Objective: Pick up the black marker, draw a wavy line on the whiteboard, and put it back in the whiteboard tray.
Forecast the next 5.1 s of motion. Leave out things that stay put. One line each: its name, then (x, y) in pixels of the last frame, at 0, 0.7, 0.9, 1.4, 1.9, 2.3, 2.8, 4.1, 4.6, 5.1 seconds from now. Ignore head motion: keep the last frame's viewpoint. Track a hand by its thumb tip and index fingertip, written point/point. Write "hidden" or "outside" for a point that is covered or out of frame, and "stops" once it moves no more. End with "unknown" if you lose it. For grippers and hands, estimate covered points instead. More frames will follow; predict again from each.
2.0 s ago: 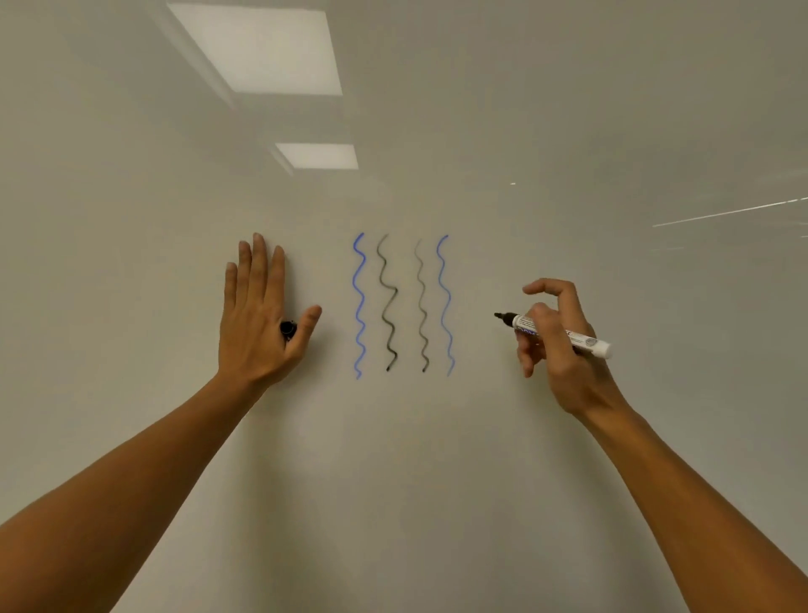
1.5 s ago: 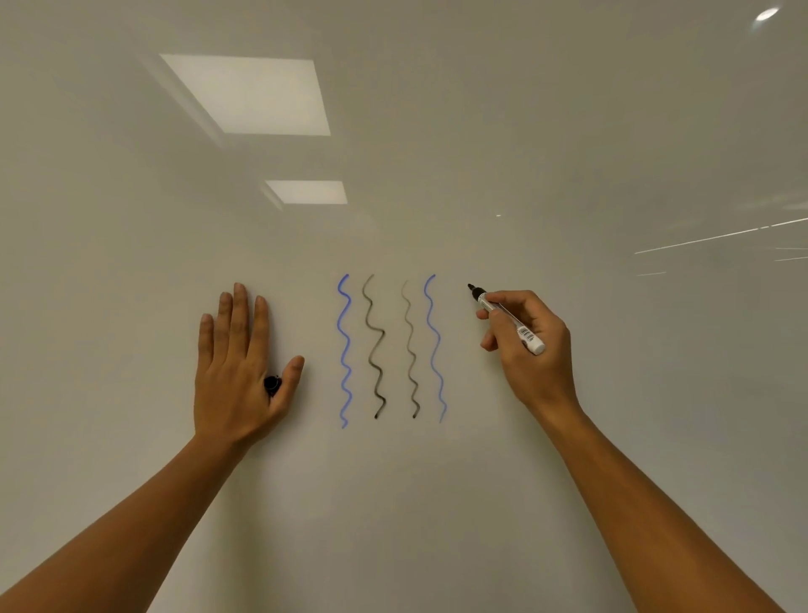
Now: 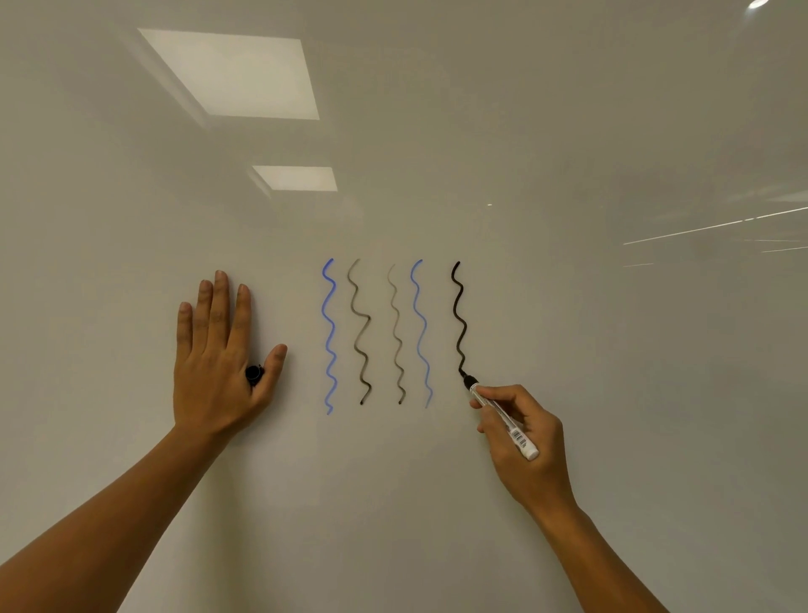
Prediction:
black whiteboard marker: (501, 416) (521, 502) (512, 564) outside outside outside outside outside outside outside
left hand: (279, 343)/(237, 286) (275, 374)/(239, 315) (272, 427)/(240, 368) outside/(259, 560) outside outside outside outside outside outside
right hand: (488, 410)/(479, 395) (501, 492)/(489, 485) (489, 550)/(474, 539) outside outside outside outside outside outside outside

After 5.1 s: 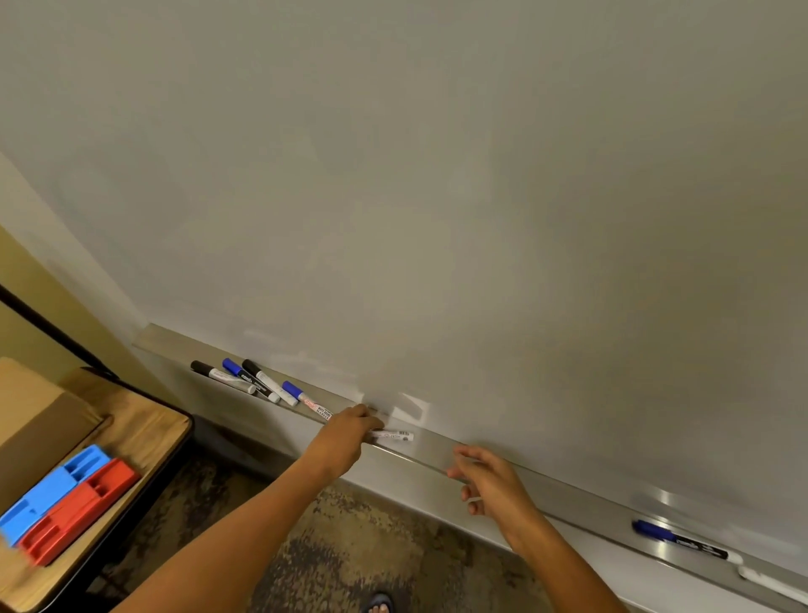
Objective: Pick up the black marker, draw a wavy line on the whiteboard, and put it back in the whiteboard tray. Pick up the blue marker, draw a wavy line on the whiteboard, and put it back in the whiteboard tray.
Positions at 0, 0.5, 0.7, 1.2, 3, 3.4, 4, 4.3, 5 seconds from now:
black whiteboard marker: (381, 435) (353, 416) (337, 414) (379, 449) stops
left hand: (359, 433)/(381, 419) (333, 434)/(357, 409) (383, 445)/(397, 422) (510, 484)/(524, 471) unknown
right hand: (456, 463)/(452, 451) (468, 461)/(462, 457) (481, 475)/(474, 470) (570, 514)/(561, 502) unknown

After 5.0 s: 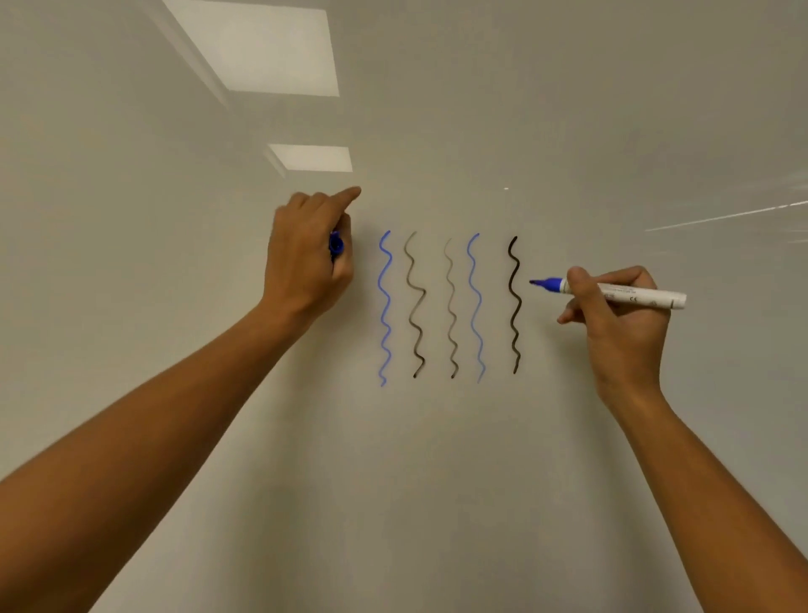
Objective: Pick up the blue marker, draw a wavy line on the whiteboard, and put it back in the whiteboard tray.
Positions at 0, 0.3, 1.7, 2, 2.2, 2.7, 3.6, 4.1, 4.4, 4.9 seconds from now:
blue marker with black-and-white barrel: (610, 292) (612, 291) (595, 300) (598, 341) (595, 370) (605, 416) (482, 612) outside outside outside
left hand: (336, 228)/(350, 192) (358, 253)/(355, 204) (340, 259)/(343, 197) (340, 260)/(343, 198) (341, 261)/(344, 200) (336, 267)/(343, 208) (332, 506)/(316, 438) outside/(314, 606) outside outside
right hand: (576, 269)/(595, 282) (584, 274)/(583, 276) (573, 287)/(571, 278) (574, 330)/(572, 320) (575, 356)/(572, 345) (581, 400)/(575, 390) (458, 594)/(451, 594) outside outside outside

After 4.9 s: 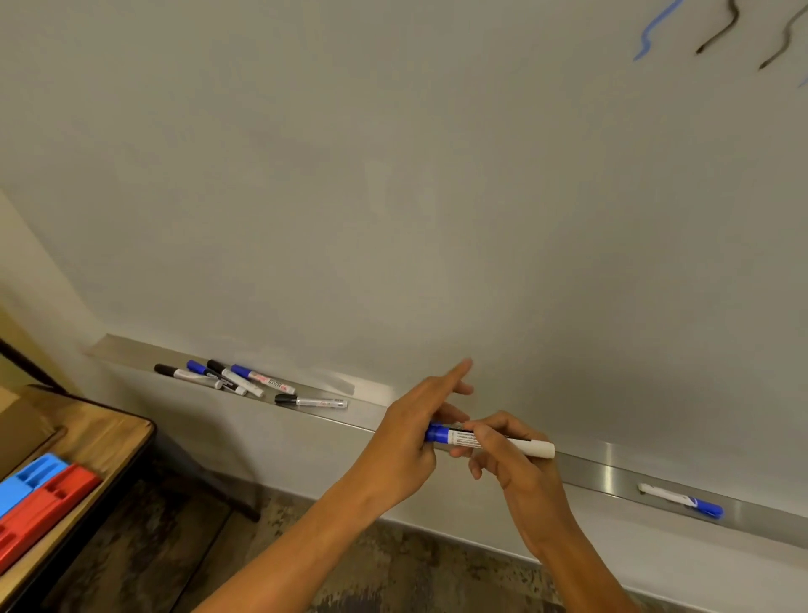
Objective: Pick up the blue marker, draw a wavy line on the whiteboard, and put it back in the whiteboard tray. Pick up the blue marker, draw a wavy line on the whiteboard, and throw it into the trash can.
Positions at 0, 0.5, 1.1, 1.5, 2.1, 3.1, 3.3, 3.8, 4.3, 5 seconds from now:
blue marker with black-and-white barrel: (487, 442) (458, 445) (356, 411) (344, 406) (335, 409) stops
blue marker with white barrel: (680, 499) (680, 499) (680, 499) (680, 499) (680, 499) (667, 496) (662, 501) (653, 483) (631, 441) (620, 431)
left hand: (427, 436)/(466, 363) (435, 465)/(449, 416) (338, 417)/(339, 409) (321, 411)/(320, 397) (427, 461)/(434, 447) (612, 512)/(621, 496) (608, 507)/(617, 491) (598, 493)/(609, 477) (595, 461)/(586, 443) (579, 448)/(565, 441)
right hand: (477, 428)/(460, 432) (454, 437)/(446, 440) (487, 493)/(481, 486) (504, 506)/(497, 498) (551, 497)/(545, 487) (680, 511)/(667, 493) (681, 511)/(664, 497) (667, 497)/(646, 470) (622, 443)/(621, 432) (590, 429)/(574, 423)

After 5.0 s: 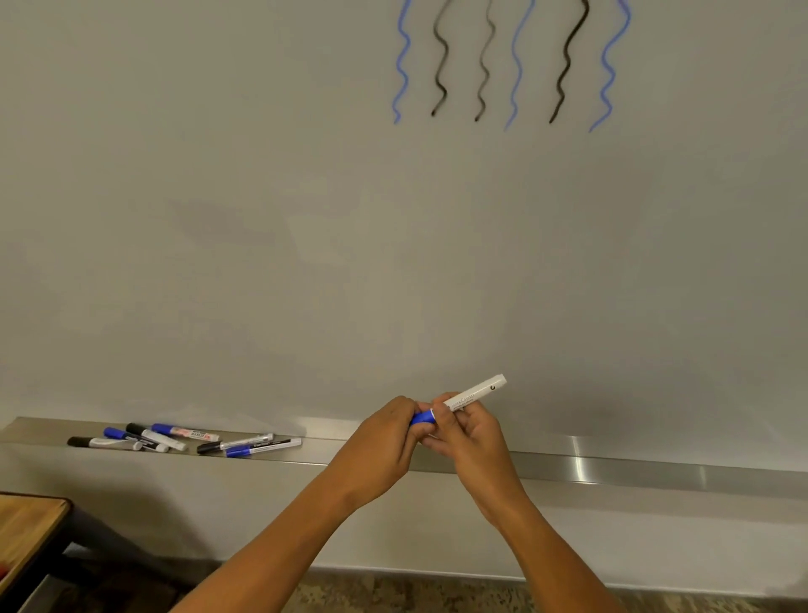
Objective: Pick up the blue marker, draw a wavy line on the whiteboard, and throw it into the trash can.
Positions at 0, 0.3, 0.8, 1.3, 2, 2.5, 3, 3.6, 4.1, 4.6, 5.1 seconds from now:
blue marker with white barrel: (460, 401) (460, 391) (464, 374) (469, 358) (471, 348) (580, 247) (479, 152) (390, 20) outside outside (375, 64)
left hand: (431, 422)/(431, 422) (425, 408)/(422, 413) (423, 388)/(430, 390) (427, 361)/(431, 365) (432, 370)/(419, 382) (319, 291)/(281, 329) (263, 40)/(276, 91) outside (273, 15)/outside stops
right hand: (439, 404)/(429, 403) (438, 392)/(428, 393) (443, 375)/(430, 372) (453, 354)/(433, 346) (447, 341)/(421, 349) (556, 239)/(532, 251) (441, 156)/(436, 166) (346, 2)/(358, 22) outside outside (364, 53)/(366, 25)

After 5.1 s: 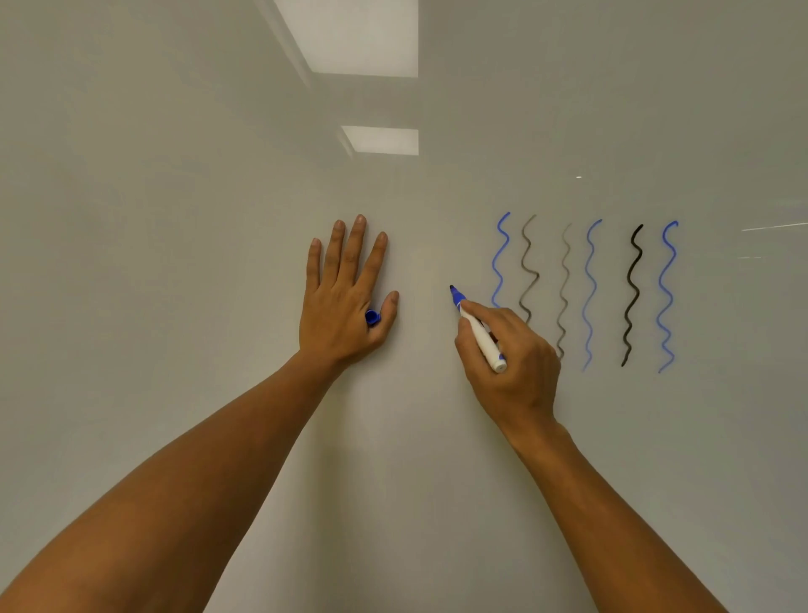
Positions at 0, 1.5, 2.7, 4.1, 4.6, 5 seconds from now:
blue marker with white barrel: (480, 330) outside hidden outside outside outside
left hand: (391, 291)/(375, 233) (367, 518)/(372, 498) unknown
right hand: (471, 323)/(471, 303) outside unknown

